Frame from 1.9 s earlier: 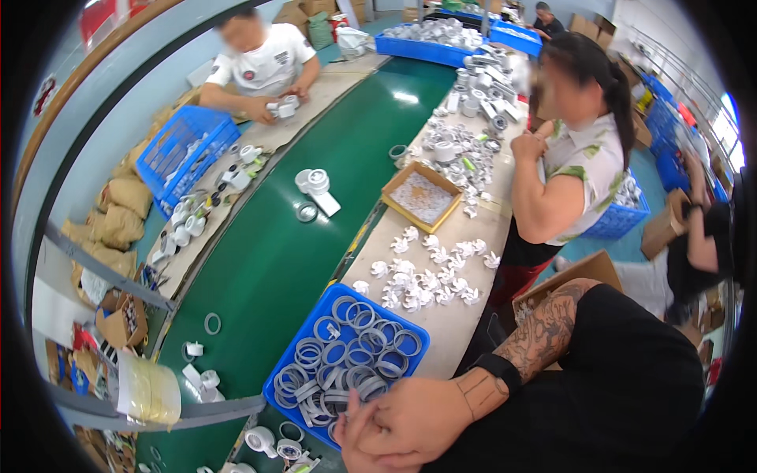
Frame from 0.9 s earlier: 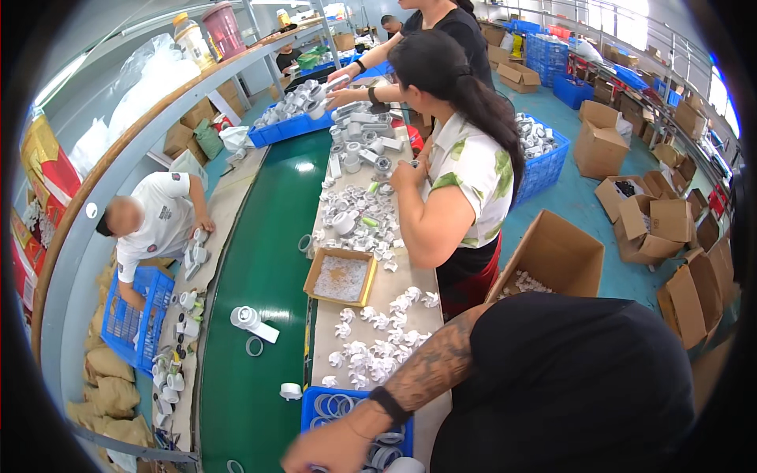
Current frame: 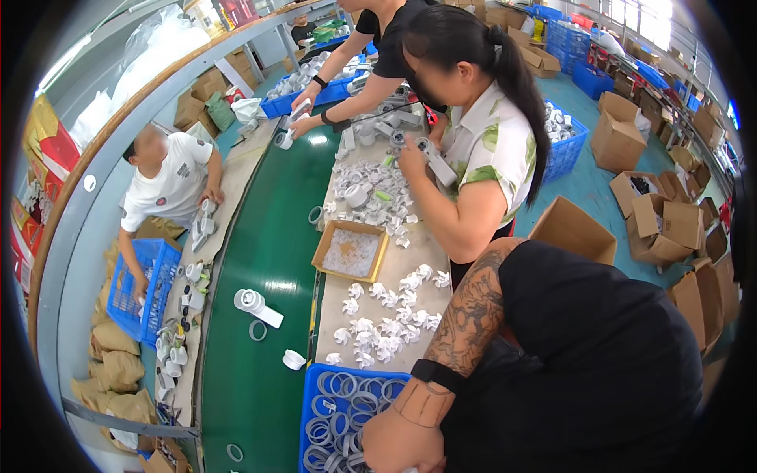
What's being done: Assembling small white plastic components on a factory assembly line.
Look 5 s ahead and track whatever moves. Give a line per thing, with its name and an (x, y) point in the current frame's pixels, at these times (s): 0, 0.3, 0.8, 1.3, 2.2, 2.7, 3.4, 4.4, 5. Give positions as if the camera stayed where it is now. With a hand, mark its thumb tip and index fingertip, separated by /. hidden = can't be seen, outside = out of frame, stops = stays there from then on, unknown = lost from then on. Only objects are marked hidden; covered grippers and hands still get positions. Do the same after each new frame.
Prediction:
white handheld fan housing: hidden hidden (439, 472) (369, 463) (230, 398) (224, 456) stops
left hand: outside outside outside outside (244, 403)/(217, 406) outside outside outside outside
right hand: outside outside (450, 471)/outside (381, 341)/(368, 330) (417, 342)/(406, 315) (397, 339)/(381, 311) (403, 352)/(379, 329) (409, 352)/(391, 337) (410, 354)/(394, 339)

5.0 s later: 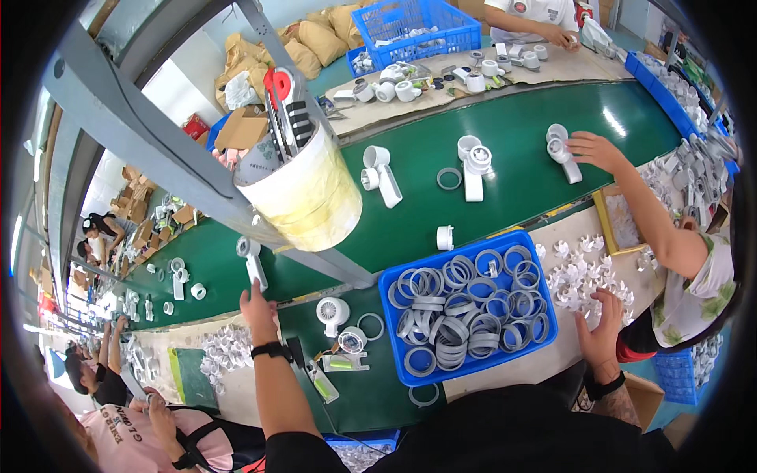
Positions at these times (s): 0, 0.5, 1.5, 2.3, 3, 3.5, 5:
white fan head with circuit board and dangling battery handle: (332, 315) (332, 310) (408, 280) (486, 262) (501, 260) (481, 223) hidden
white handheld fan housing with impeller: (474, 166) (474, 166) (474, 166) (474, 166) (474, 166) (474, 166) (403, 195)
left hand: (258, 285)/(254, 290) (342, 320)/(320, 303) (389, 280)/(464, 272) (470, 258)/(516, 272) (493, 248)/(532, 261) (484, 211)/(490, 209) (416, 285)/(413, 276)
right hand: (587, 322)/(600, 301) (578, 306)/(584, 296) (530, 314)/(540, 304) (528, 294)/(543, 237) (556, 274)/(552, 229) (527, 275)/(527, 237) (409, 196)/(408, 176)

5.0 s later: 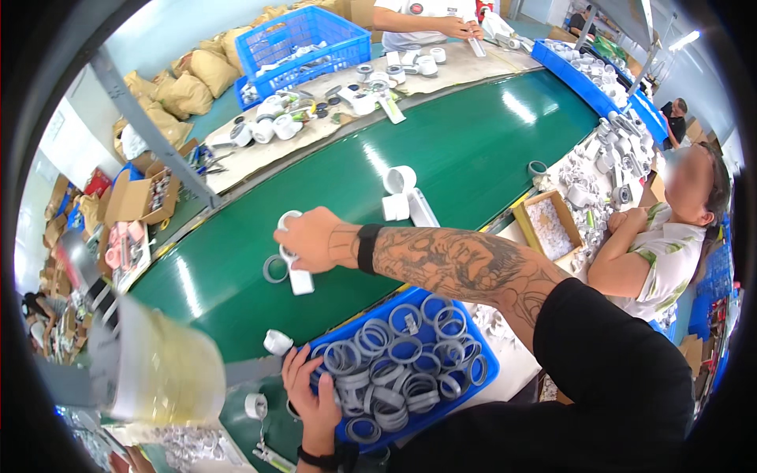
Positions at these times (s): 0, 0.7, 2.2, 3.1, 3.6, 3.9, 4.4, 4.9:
white handheld fan housing with impeller: (295, 258) (402, 386) (346, 457) (357, 363) (308, 301) (286, 339) stops
white handheld fan housing with impeller: (407, 196) (407, 196) (407, 196) (407, 196) (407, 196) (377, 249) (529, 377) (500, 398)
left hand: (329, 377)/(324, 363) (414, 365)/(378, 342) (375, 403)/(343, 382) (352, 335)/(315, 306) (367, 258)/(339, 233) (340, 252)/(328, 228) (404, 342)/(431, 313) (493, 398)/(476, 342)
right hand: (296, 273)/(292, 246) (387, 391)/(392, 346) (351, 414)/(316, 381) (528, 310)/(534, 297) (533, 326)/(538, 314) (522, 336)/(527, 327) (437, 350)/(432, 271) (472, 401)/(480, 359)

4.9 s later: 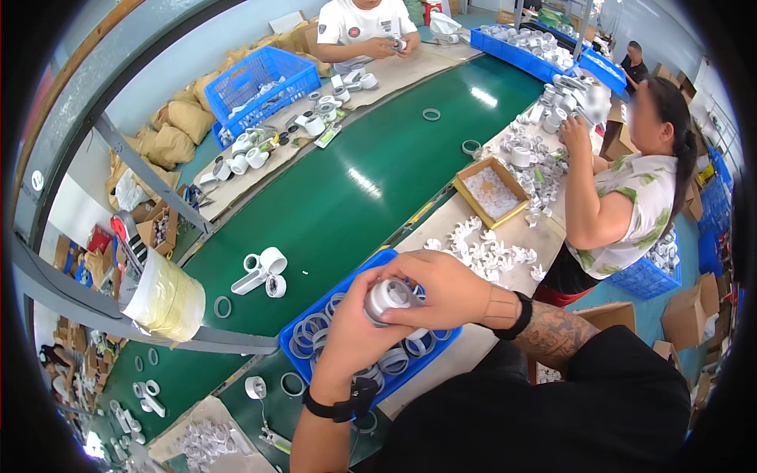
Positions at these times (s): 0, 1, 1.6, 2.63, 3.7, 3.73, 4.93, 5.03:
white handheld fan housing with impeller: (390, 298) (369, 291) (360, 296) (366, 333) (321, 324) (320, 324) (393, 390) (400, 397)
small white cylindrical cap: hidden hidden hidden hidden (337, 234) (342, 233) (299, 300) (299, 300)
left hand: (419, 324)/(394, 275) (406, 307)/(378, 288) (420, 323)/(391, 275) (424, 353)/(405, 312) (350, 342)/(313, 323) (351, 340)/(312, 321) (449, 428)/(442, 403) (454, 441)/(454, 416)
right hand: (392, 321)/(391, 283) (367, 314)/(384, 281) (359, 308)/(388, 285) (375, 324)/(382, 312) (333, 219)/(327, 237) (336, 221)/(332, 235) (428, 411)/(418, 403) (434, 423)/(425, 416)

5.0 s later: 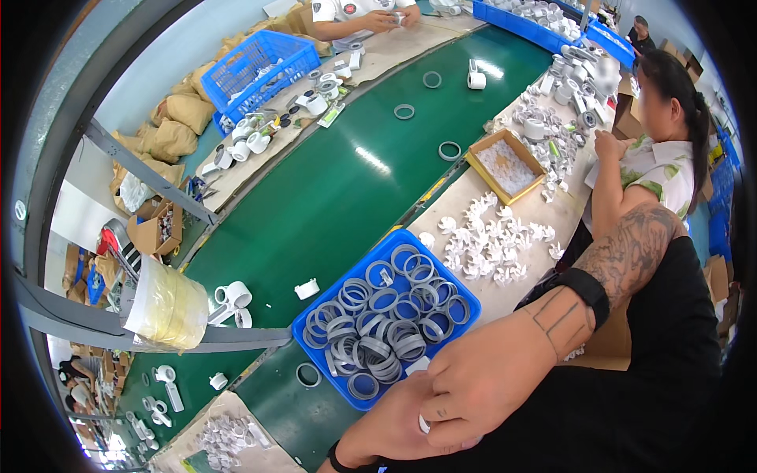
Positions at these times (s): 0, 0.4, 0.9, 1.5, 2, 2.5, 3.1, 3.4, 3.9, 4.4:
white handheld fan housing with impeller: (421, 396) (407, 428) (304, 236) (328, 235) stops
white handheld fan housing with impeller: hidden hidden hidden hidden hidden (488, 102) (488, 102) (488, 102) (415, 115) (402, 124)
small white cylindrical cap: (306, 289) (306, 289) (306, 289) (287, 297) (277, 312) stops
left hand: (478, 441)/(478, 413) (423, 447)/(430, 424) (287, 237)/(272, 236) (306, 297)/(298, 298) (309, 291)/(288, 284) (381, 351)/(346, 318) (381, 344)/(346, 324) (374, 345)/(345, 326) (345, 353)/(329, 337) (371, 319)/(344, 296)
right hand: (458, 424)/(448, 417) (563, 312)/(560, 286) (502, 252)/(500, 222) (504, 282)/(512, 239) (519, 251)/(533, 215) (515, 265)/(526, 225) (513, 263)/(527, 224) (516, 241)/(531, 203) (400, 129)/(419, 109) (381, 168)/(400, 116)

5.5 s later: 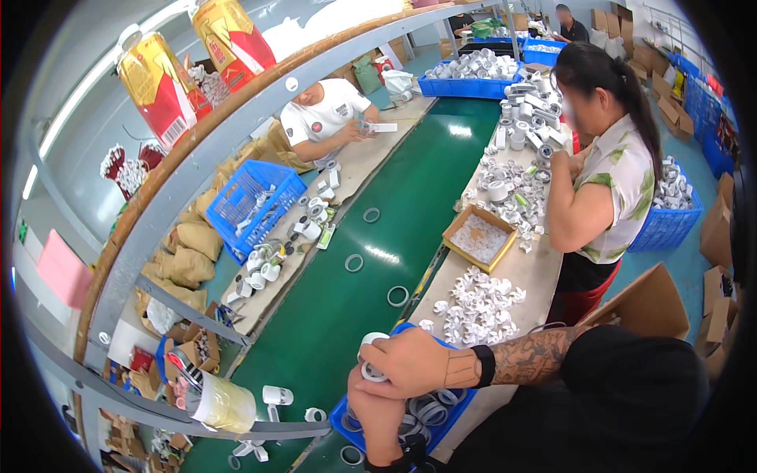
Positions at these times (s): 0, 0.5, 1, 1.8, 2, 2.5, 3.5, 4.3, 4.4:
white handheld fan housing with impeller: (375, 355) (369, 351) (377, 350) (385, 355) (382, 377) (338, 389) hidden (487, 378) (496, 374)
left hand: (404, 372)/(379, 360) (397, 371)/(362, 356) (401, 365)/(372, 352) (412, 385)/(376, 353) (402, 383)/(358, 358) (358, 389)/(338, 384) (452, 438)/(463, 405) (489, 445)/(503, 394) (492, 439)/(504, 390)
right hand: (366, 392)/(375, 361) (369, 385)/(376, 363) (369, 379)/(379, 359) (376, 385)/(381, 375) (366, 379)/(374, 369) (357, 326)/(350, 296) (458, 434)/(435, 431) (497, 423)/(477, 405) (502, 416)/(483, 400)

